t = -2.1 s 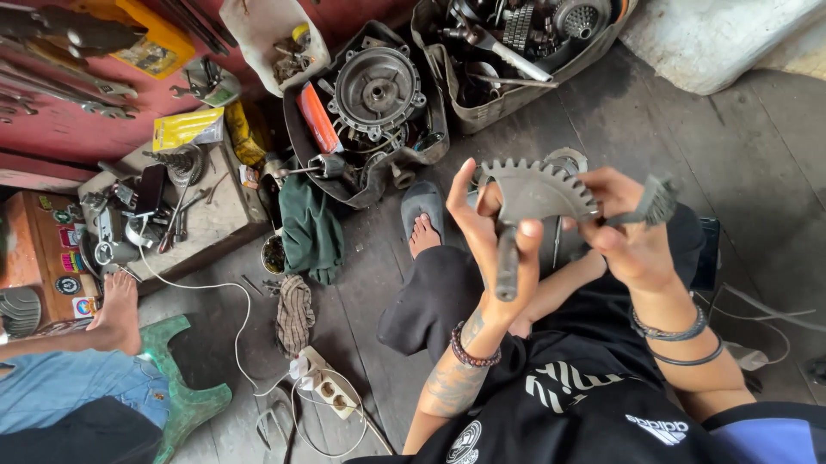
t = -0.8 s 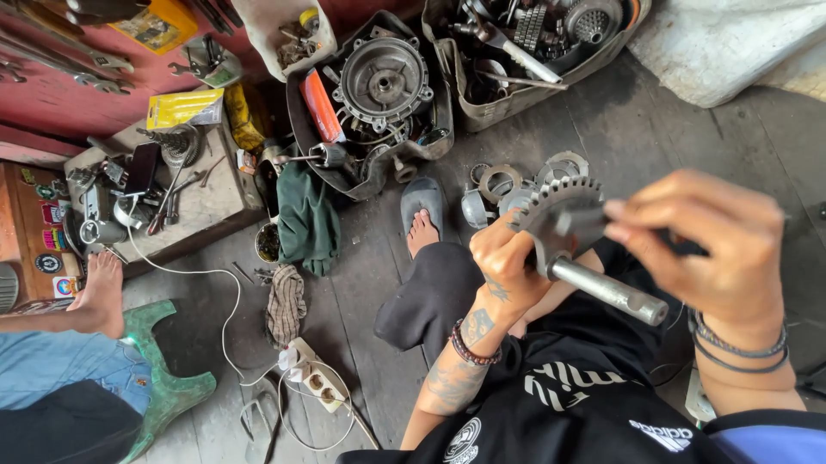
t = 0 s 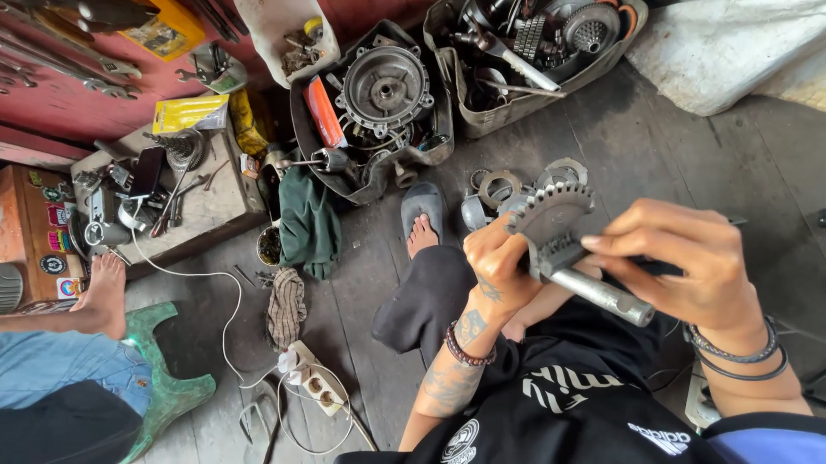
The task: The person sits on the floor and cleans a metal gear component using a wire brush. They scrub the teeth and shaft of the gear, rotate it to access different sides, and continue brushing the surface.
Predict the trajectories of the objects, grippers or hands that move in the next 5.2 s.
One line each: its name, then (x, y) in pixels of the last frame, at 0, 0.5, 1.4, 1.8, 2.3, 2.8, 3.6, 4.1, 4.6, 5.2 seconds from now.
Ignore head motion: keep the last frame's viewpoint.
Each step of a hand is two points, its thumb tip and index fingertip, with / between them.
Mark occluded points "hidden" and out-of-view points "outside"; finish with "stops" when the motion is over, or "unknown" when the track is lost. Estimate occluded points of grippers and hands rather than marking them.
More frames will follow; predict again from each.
metal sector gear with shaft: (552, 242) (547, 234) (551, 243) (555, 274) (579, 227) (574, 271) (557, 257) (554, 261) (551, 268) (552, 275)
small wire brush: (626, 251) (610, 257) (629, 210) (662, 257) (689, 191) (659, 214) (634, 248) (636, 248) (656, 234) (667, 229)
left hand: (585, 248)/(563, 212) (552, 234)/(531, 246) (554, 277)/(552, 278) (538, 289)/(576, 254) (527, 221)/(555, 162) (562, 257)/(556, 279) (589, 256)/(564, 205) (573, 291)/(568, 209) (564, 287)/(562, 246) (530, 298)/(575, 227)
right hand: (598, 260)/(599, 252) (578, 261)/(585, 251) (590, 254)/(585, 192) (608, 283)/(601, 251) (611, 195)/(634, 213) (575, 241)/(596, 245) (589, 255)/(605, 242) (587, 259)/(619, 253) (611, 230)/(654, 225) (615, 223)/(659, 220)

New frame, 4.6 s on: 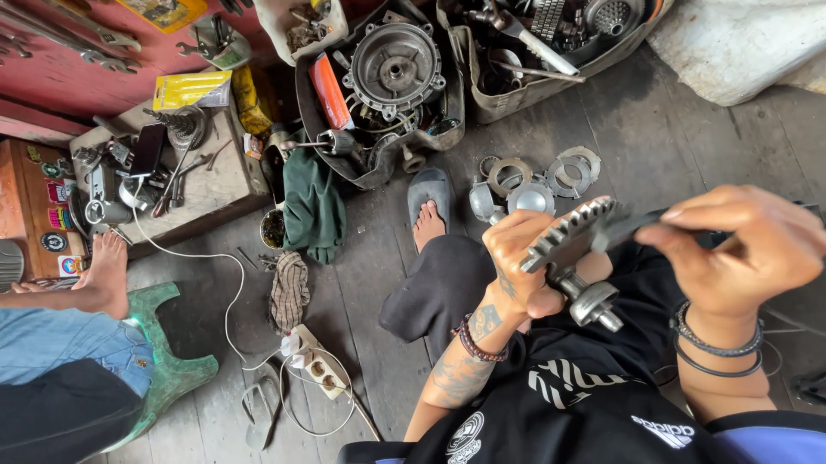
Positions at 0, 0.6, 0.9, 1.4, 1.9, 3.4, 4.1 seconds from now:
metal sector gear with shaft: (565, 258) (567, 266) (567, 268) (560, 264) (563, 258) (578, 262) (587, 275)
small wire brush: (678, 226) (688, 221) (684, 225) (689, 229) (682, 217) (686, 220) (707, 204)
left hand: (581, 278)/(577, 236) (545, 288)/(593, 216) (551, 297)/(591, 221) (530, 285)/(563, 254) (531, 278)/(552, 255) (557, 274)/(550, 272) (551, 271)/(569, 259)
right hand: (630, 220)/(676, 216) (633, 213)/(680, 212) (635, 219)/(678, 220) (656, 232)/(686, 218) (636, 215)/(674, 205) (644, 214)/(677, 209) (680, 181)/(688, 201)

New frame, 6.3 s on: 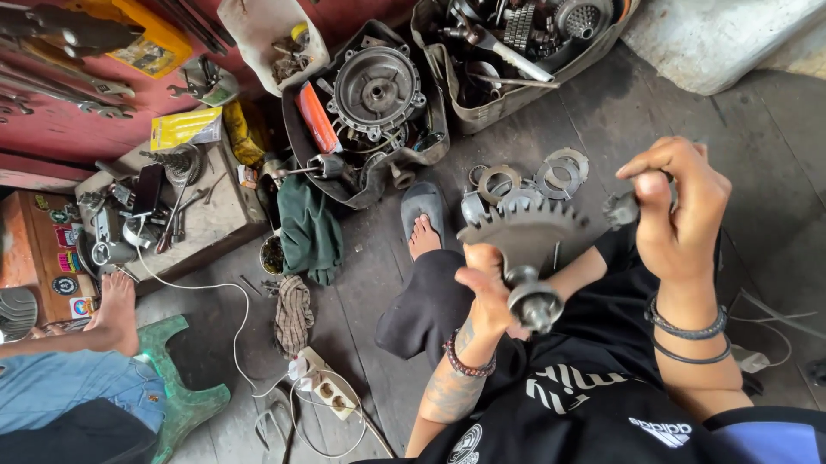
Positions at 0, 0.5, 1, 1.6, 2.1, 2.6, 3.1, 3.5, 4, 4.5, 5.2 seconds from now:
metal sector gear with shaft: (527, 251) (577, 241) (574, 240) (572, 243) (555, 242) (524, 224) (569, 234) (568, 224) (580, 238) (556, 217) (623, 223)
small wire brush: (639, 200) (673, 211) (670, 204) (649, 223) (656, 204) (658, 228) (614, 235) (616, 230) (644, 227) (635, 270) (722, 241)
left hand: (559, 261)/(462, 268) (614, 322)/(593, 255) (628, 297)/(579, 179) (621, 307)/(584, 180) (611, 315)/(557, 207) (509, 294)/(534, 205) (614, 289)/(585, 191) (614, 272)/(576, 178) (623, 298)/(598, 196) (618, 307)/(585, 215) (610, 215)/(617, 204)
right hand: (637, 170)/(626, 182) (635, 195)/(656, 172) (602, 204)/(649, 200) (581, 240)/(619, 235) (664, 200)/(651, 194) (658, 234)/(672, 213) (592, 250)/(603, 236) (599, 242)/(603, 227) (616, 239)/(630, 231) (591, 291)/(601, 216) (674, 239)/(665, 217)

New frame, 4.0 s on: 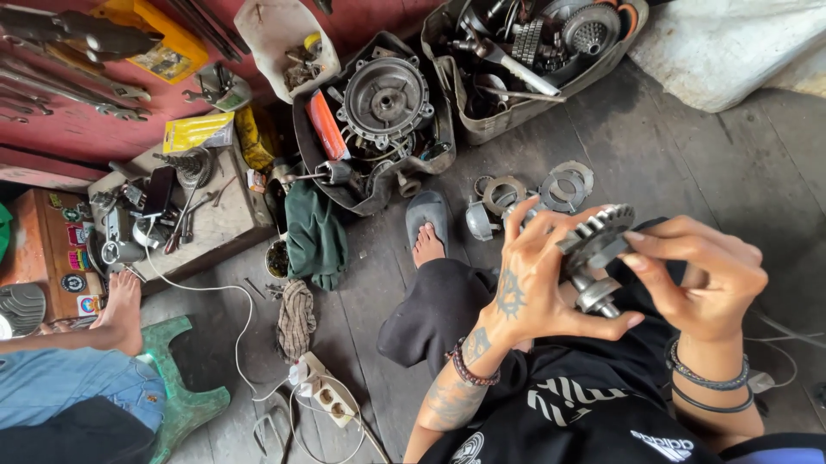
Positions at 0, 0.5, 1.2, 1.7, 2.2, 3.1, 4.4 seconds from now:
metal sector gear with shaft: (589, 253) (565, 231) (630, 241) (549, 219) (569, 248) (534, 241) (551, 242)
small wire brush: (652, 245) (642, 287) (728, 260) (615, 261) (582, 281) (583, 292) (601, 280)
left hand: (630, 313)/(607, 213) (625, 322)/(593, 231) (618, 233)/(624, 222) (500, 200)/(521, 232) (531, 302)/(552, 255) (474, 221)/(506, 228) (512, 227)/(530, 255)
right hand: (624, 256)/(638, 248) (598, 306)/(609, 233) (681, 256)/(673, 235) (629, 259)/(615, 265) (584, 281)/(579, 293) (582, 295)/(587, 282) (603, 279)/(606, 257)

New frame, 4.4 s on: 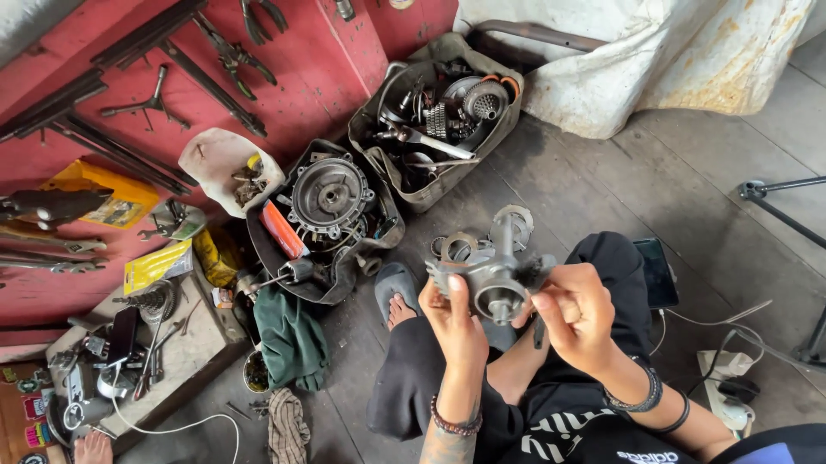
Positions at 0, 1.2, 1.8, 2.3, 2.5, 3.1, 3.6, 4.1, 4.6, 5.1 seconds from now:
metal sector gear with shaft: (488, 273) (477, 242) (452, 238) (444, 240) (449, 239) (438, 246) (436, 254) (474, 303) (522, 276) (522, 263)
small wire brush: (538, 294) (542, 274) (497, 279) (498, 278) (503, 265) (494, 283) (520, 259) (532, 269) (584, 235) (569, 268)
left hand: (450, 270)/(476, 289) (470, 277)/(476, 262) (428, 286)/(456, 246) (403, 291)/(443, 255) (408, 294)/(446, 256) (394, 303)/(428, 263) (383, 303)/(424, 276) (439, 256)/(472, 274) (483, 243)/(534, 245) (489, 255)/(517, 265)
right hand: (539, 292)/(535, 272) (517, 261)/(529, 264) (483, 271)/(488, 270) (477, 266)/(482, 265) (476, 262)/(485, 263) (478, 275)/(479, 275) (505, 253)/(507, 254) (528, 322)/(501, 260) (563, 287)/(548, 268) (572, 308)/(539, 261)

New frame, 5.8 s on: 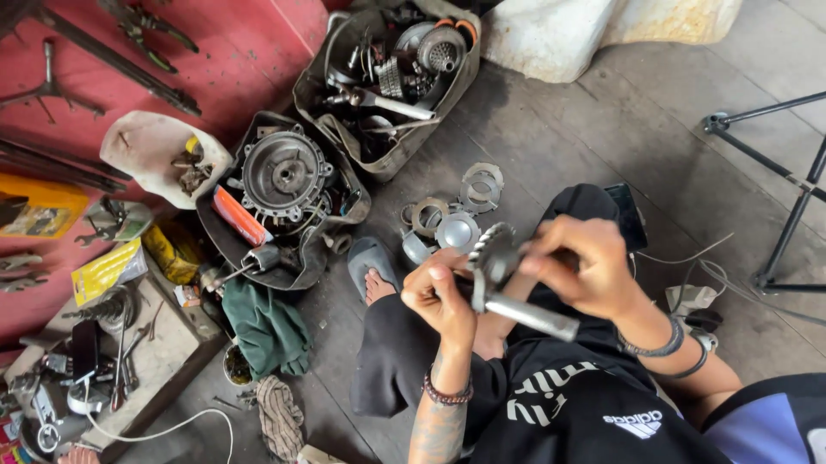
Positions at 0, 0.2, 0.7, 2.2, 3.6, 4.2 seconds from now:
metal sector gear with shaft: (493, 281) (486, 284) (467, 284) (491, 282) (491, 278) (507, 282)
small wire brush: (542, 258) (545, 247) (522, 284) (535, 270) (539, 257) (566, 259)
left hand: (432, 261)/(474, 270) (417, 266)/(458, 270) (398, 267)/(438, 281) (436, 263)/(458, 280) (445, 254)/(470, 258) (469, 262)/(490, 269)
right hand: (521, 257)/(528, 259) (514, 258)/(527, 262) (503, 279)/(515, 282) (514, 280)/(530, 271) (519, 265)/(535, 265) (529, 287)/(544, 276)

